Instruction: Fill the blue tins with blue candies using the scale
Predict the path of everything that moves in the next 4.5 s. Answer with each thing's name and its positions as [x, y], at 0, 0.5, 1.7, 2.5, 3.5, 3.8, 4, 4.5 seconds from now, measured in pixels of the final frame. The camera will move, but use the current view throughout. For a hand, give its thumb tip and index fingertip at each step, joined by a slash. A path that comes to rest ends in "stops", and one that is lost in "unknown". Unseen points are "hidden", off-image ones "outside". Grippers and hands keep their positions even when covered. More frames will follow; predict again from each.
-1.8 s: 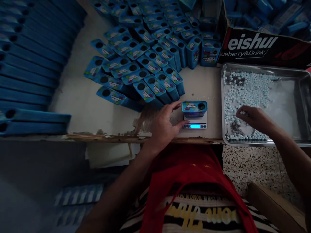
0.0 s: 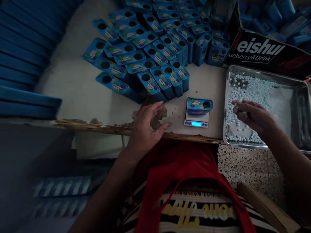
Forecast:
blue candy tin: [200, 106] [200, 106] [200, 106] [200, 106] [200, 106] [200, 106] [200, 106] [193, 104]
left hand: [170, 122]/[163, 103] [171, 121]/[164, 103] [174, 122]/[165, 101] [190, 119]/[184, 96] [186, 112]/[183, 91] [188, 111]/[190, 90] [191, 113]/[191, 92] [192, 109]/[196, 95]
right hand: [234, 105]/[233, 104] [207, 100]/[208, 102] [218, 89]/[225, 97] [206, 108]/[204, 106] [229, 102]/[229, 95] [231, 98]/[233, 99] [215, 98]/[219, 103] [209, 83]/[205, 75]

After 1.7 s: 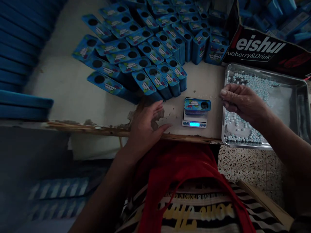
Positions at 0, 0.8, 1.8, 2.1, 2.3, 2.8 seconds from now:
blue candy tin: [197, 106] [197, 106] [197, 106] [197, 106] [197, 106] [191, 104]
left hand: [172, 123]/[162, 101] [188, 119]/[181, 96] [183, 113]/[180, 91] [185, 111]/[188, 90] [189, 114]/[189, 92] [190, 110]/[194, 95]
right hand: [216, 89]/[224, 97] [204, 108]/[202, 107] [228, 102]/[228, 95] [229, 98]/[232, 99] [213, 99]/[218, 104] [208, 83]/[203, 74]

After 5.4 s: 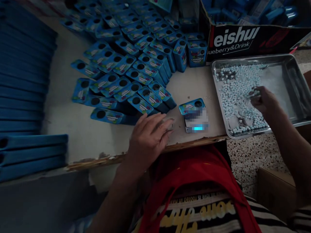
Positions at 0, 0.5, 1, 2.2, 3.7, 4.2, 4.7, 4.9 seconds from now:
blue candy tin: [192, 107] [192, 107] [192, 107] [192, 107] [21, 122] [42, 130] stops
blue candy tin: [161, 93] [161, 93] [161, 93] [161, 93] [181, 88] [196, 109] [195, 105] [195, 105]
left hand: [168, 129]/[174, 122] [166, 126]/[171, 117] [165, 131]/[165, 119] [165, 127]/[170, 115] outside/[21, 110] unknown
right hand: [247, 88]/[249, 92] [237, 98]/[241, 98] [207, 97]/[210, 93] [233, 91]/[235, 90] [191, 84]/[190, 87] [206, 110]/[206, 111] [240, 98]/[243, 95] [232, 95]/[236, 96]

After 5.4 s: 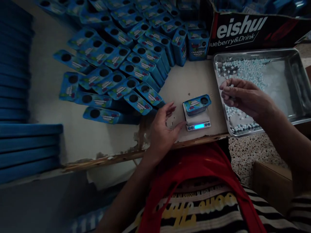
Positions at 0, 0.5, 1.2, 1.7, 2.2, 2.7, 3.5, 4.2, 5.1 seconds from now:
blue candy tin: [197, 104] [219, 98] [229, 88] [194, 109] [196, 108] [196, 108] [196, 108] [199, 108] [200, 108]
left hand: [186, 120]/[173, 103] [211, 99]/[216, 92] [221, 91]/[220, 82] [196, 115]/[186, 104] unknown
right hand: [220, 87]/[225, 88] [245, 89]/[240, 93] [234, 92]/[231, 93] [240, 94]/[243, 96] [229, 97]/[231, 92] [217, 88]/[224, 95] [207, 89]/[214, 93] [231, 101]/[232, 97] [237, 99]/[236, 96]

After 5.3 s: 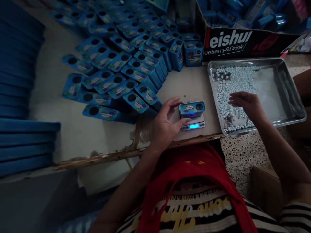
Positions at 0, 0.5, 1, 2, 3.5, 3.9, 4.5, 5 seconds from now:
blue candy tin: [192, 109] [192, 108] [192, 108] outside [36, 115] stops
blue candy tin: [148, 95] [148, 95] [148, 95] [148, 95] [148, 95] [148, 95] [191, 108] [208, 103]
left hand: [191, 117]/[179, 99] [176, 109]/[167, 94] [185, 117]/[176, 92] outside unknown
right hand: [232, 98]/[231, 96] [228, 93]/[231, 96] [202, 91]/[205, 98] [161, 86]/[152, 89] [219, 112]/[215, 105] [233, 98]/[237, 101] [241, 94]/[238, 101] [242, 90]/[234, 89]

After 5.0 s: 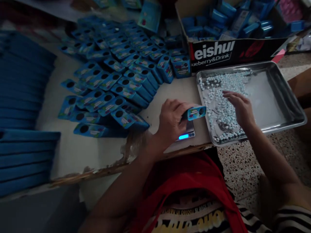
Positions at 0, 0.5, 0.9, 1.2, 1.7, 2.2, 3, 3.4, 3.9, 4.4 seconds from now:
blue candy tin: [195, 113] [212, 92] [213, 96] [212, 96] [181, 113] [179, 119] stops
left hand: [189, 114]/[194, 109] [213, 98]/[219, 100] [216, 104]/[220, 106] [213, 101]/[217, 104] [188, 119]/[175, 108] [159, 141]/[148, 127] [151, 141]/[140, 128] [160, 133]/[141, 118] [169, 132]/[153, 116] [174, 131]/[158, 113]
right hand: [229, 97]/[222, 97] [223, 98]/[218, 98] [221, 95]/[215, 100] [219, 99]/[216, 100] [214, 101]/[216, 101] [219, 109]/[221, 107] [188, 101]/[195, 106] [189, 95]/[196, 101] [214, 101]/[216, 101] [222, 118]/[221, 115]

